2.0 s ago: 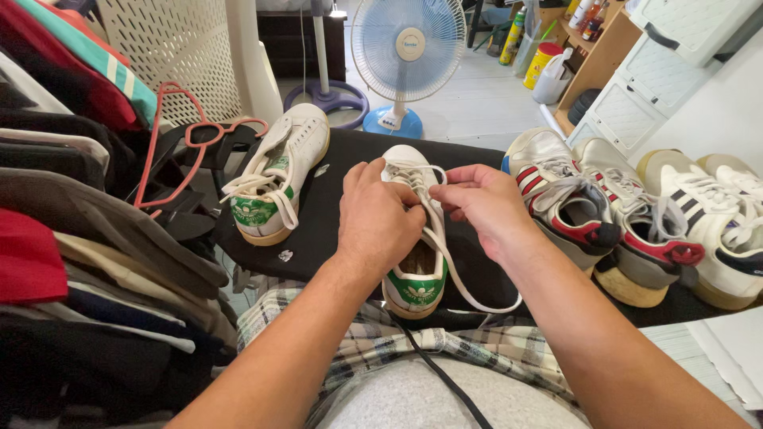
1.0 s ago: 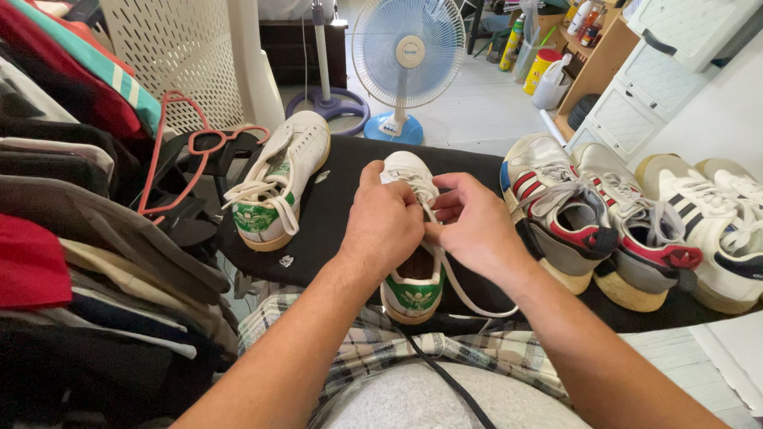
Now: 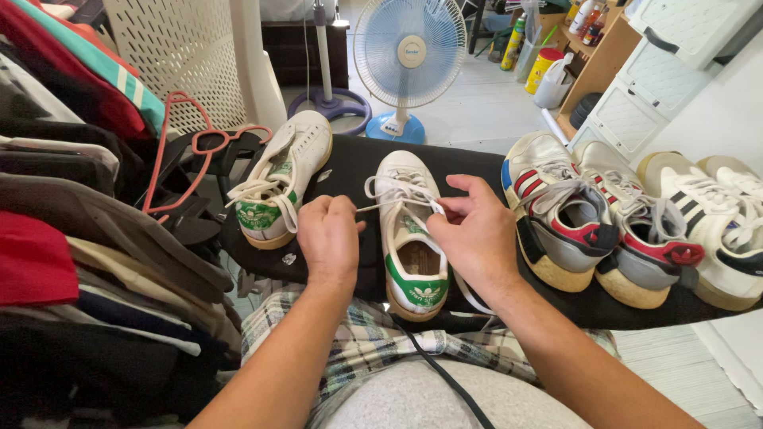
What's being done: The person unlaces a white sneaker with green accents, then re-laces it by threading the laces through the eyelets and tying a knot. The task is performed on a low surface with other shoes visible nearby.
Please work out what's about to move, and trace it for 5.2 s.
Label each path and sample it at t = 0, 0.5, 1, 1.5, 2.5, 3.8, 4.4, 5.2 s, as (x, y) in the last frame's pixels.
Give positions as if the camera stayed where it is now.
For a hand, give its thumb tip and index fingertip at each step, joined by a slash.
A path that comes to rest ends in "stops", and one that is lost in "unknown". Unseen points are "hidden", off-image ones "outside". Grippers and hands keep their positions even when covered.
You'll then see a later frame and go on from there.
white sneaker with green heel: (411, 236) (419, 247) (412, 238) (419, 251) (413, 235) (420, 234) (424, 232) (428, 231)
white shoelace: (403, 199) (426, 200) (409, 198) (427, 203) (412, 198) (417, 195) (424, 195) (426, 184)
left hand: (346, 200)/(352, 218) (417, 206)/(413, 197) (375, 190)/(365, 197) (419, 204)/(416, 193) (380, 192)/(367, 179) (407, 216)/(399, 209) (405, 217)/(389, 215) (374, 190)/(366, 198)
right hand: (434, 216)/(451, 180) (430, 213)/(448, 181) (435, 213)/(450, 184) (430, 212)/(448, 185) (435, 210)/(450, 184) (431, 214)/(441, 186) (451, 212)/(452, 187) (463, 161)/(467, 159)

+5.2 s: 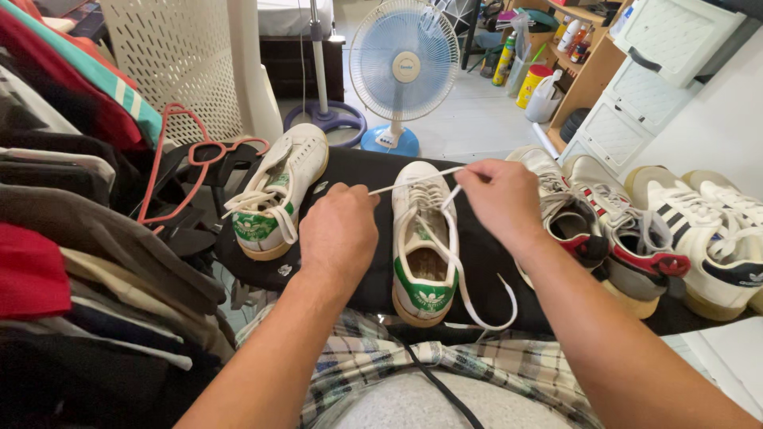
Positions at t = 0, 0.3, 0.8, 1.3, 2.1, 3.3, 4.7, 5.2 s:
white shoelace: (424, 194) (426, 193) (415, 195) (412, 194) (414, 194) (422, 209) (425, 214) (437, 222)
left hand: (373, 200)/(365, 208) (357, 206)/(340, 225) (388, 176)/(389, 184) (387, 182)/(386, 188) (409, 191)/(387, 184) (418, 233)/(405, 219) (406, 226)/(405, 212) (408, 226)/(406, 212)
right hand: (460, 172)/(464, 170) (462, 188)/(465, 193) (423, 228)/(423, 216) (415, 226)/(417, 213) (418, 227)/(420, 215) (432, 221)/(436, 217) (440, 227)/(447, 219) (484, 222)/(482, 221)

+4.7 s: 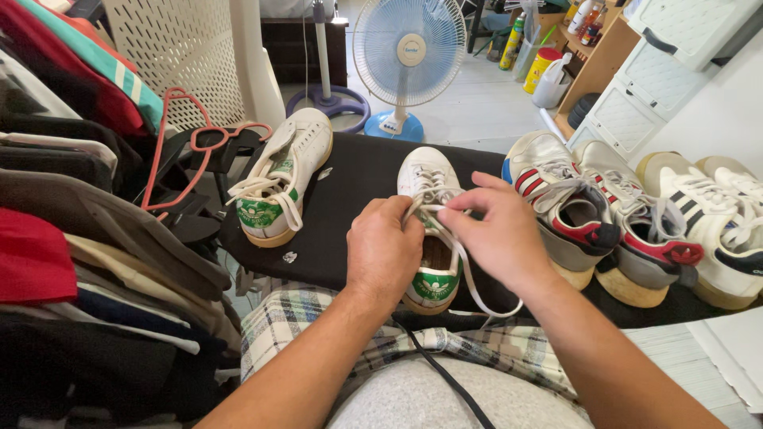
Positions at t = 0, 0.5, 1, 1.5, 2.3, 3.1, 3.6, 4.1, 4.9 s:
white shoelace: (432, 204) (443, 212) (426, 199) (440, 211) (427, 197) (434, 210) (428, 202) (460, 177) (444, 176)
left hand: (412, 216)/(411, 202) (415, 216)/(412, 202) (413, 216)/(412, 204) (412, 218)/(411, 205) (416, 215)/(412, 205) (419, 192)/(410, 193) (354, 203)/(349, 195) (455, 183)/(452, 174) (433, 159)/(433, 157)
right hand: (447, 216)/(453, 209) (491, 212)/(489, 211) (424, 213)/(430, 208) (476, 213)/(476, 204) (425, 215)/(433, 216) (456, 225)/(452, 236) (455, 244)/(470, 248) (480, 178)/(467, 194) (475, 199)/(470, 200)

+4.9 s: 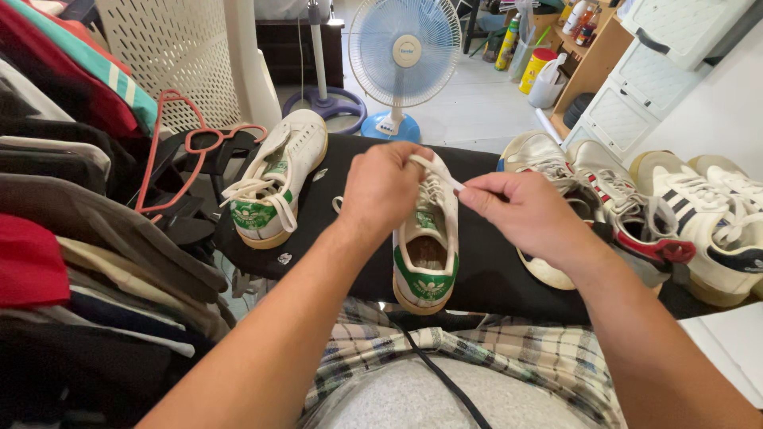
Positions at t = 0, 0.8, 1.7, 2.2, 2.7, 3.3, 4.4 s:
white shoelace: (436, 176) (433, 172) (434, 191) (430, 191) (434, 195) (425, 203) (425, 199)
left hand: (425, 159)/(425, 157) (420, 133)/(413, 139) (420, 185)/(393, 140) (437, 219)/(438, 209) (430, 209)/(424, 207) (388, 213)/(374, 211) (400, 210)/(392, 195)
right hand: (468, 199)/(463, 200) (466, 187)/(477, 185) (461, 185)/(453, 190) (449, 199)/(439, 197) (439, 220)/(452, 185) (447, 220)/(460, 192) (446, 219)/(458, 194)

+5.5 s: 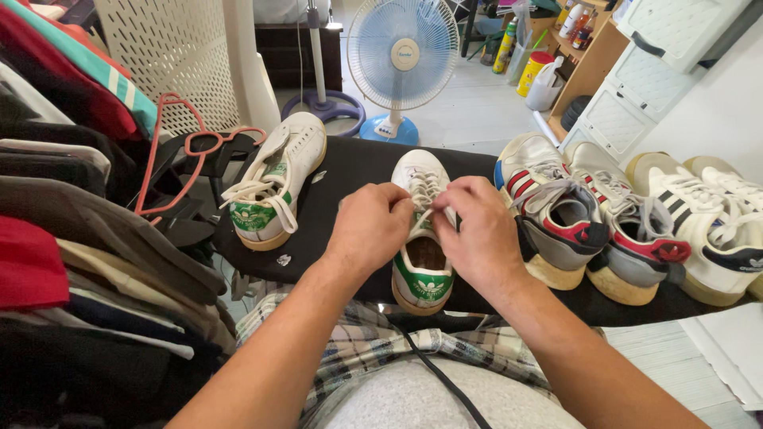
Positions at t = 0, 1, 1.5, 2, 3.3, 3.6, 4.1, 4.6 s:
white shoelace: (423, 197) (434, 198) (428, 196) (438, 201) (457, 183) (453, 176) (460, 178) (449, 181)
left hand: (407, 204)/(406, 203) (401, 212)/(403, 207) (416, 224)/(399, 204) (458, 158)/(442, 118) (458, 131)/(464, 117) (438, 136)/(445, 120) (450, 189)/(454, 169) (439, 190)/(439, 157)
right hand: (437, 216)/(441, 206) (469, 219)/(470, 187) (443, 218)/(446, 190) (437, 180)/(436, 170) (443, 216)/(450, 203) (443, 204)/(454, 202) (460, 181)/(461, 167) (450, 196)/(450, 180)

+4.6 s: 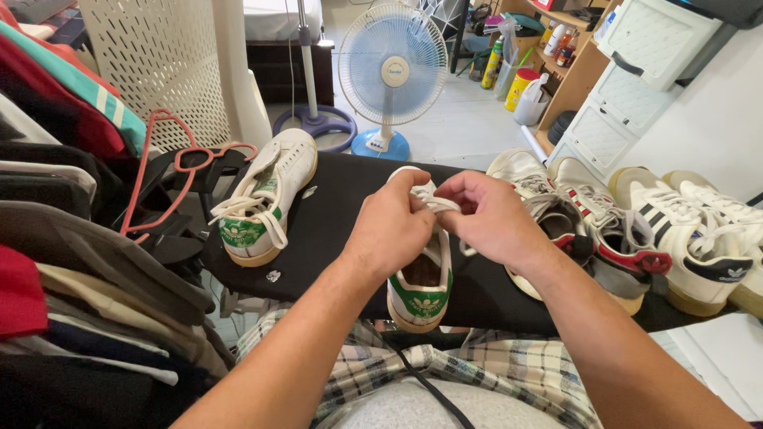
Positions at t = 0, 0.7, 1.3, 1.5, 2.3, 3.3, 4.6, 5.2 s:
white shoelace: (434, 200) (421, 201) (417, 216) (419, 218) (421, 213) stops
left hand: (425, 211)/(423, 177) (398, 180)/(389, 169) (379, 223)/(374, 196) (400, 230)/(393, 223) (389, 171)/(397, 194) (408, 182)/(403, 201) (407, 236)/(391, 226) (398, 169)/(405, 191)
right hand: (436, 216)/(435, 200) (449, 187)/(450, 192) (453, 218)/(447, 219) (447, 220)/(439, 222) (457, 175)/(450, 195) (428, 213)/(452, 202) (439, 211)/(441, 193) (448, 201)/(446, 205)

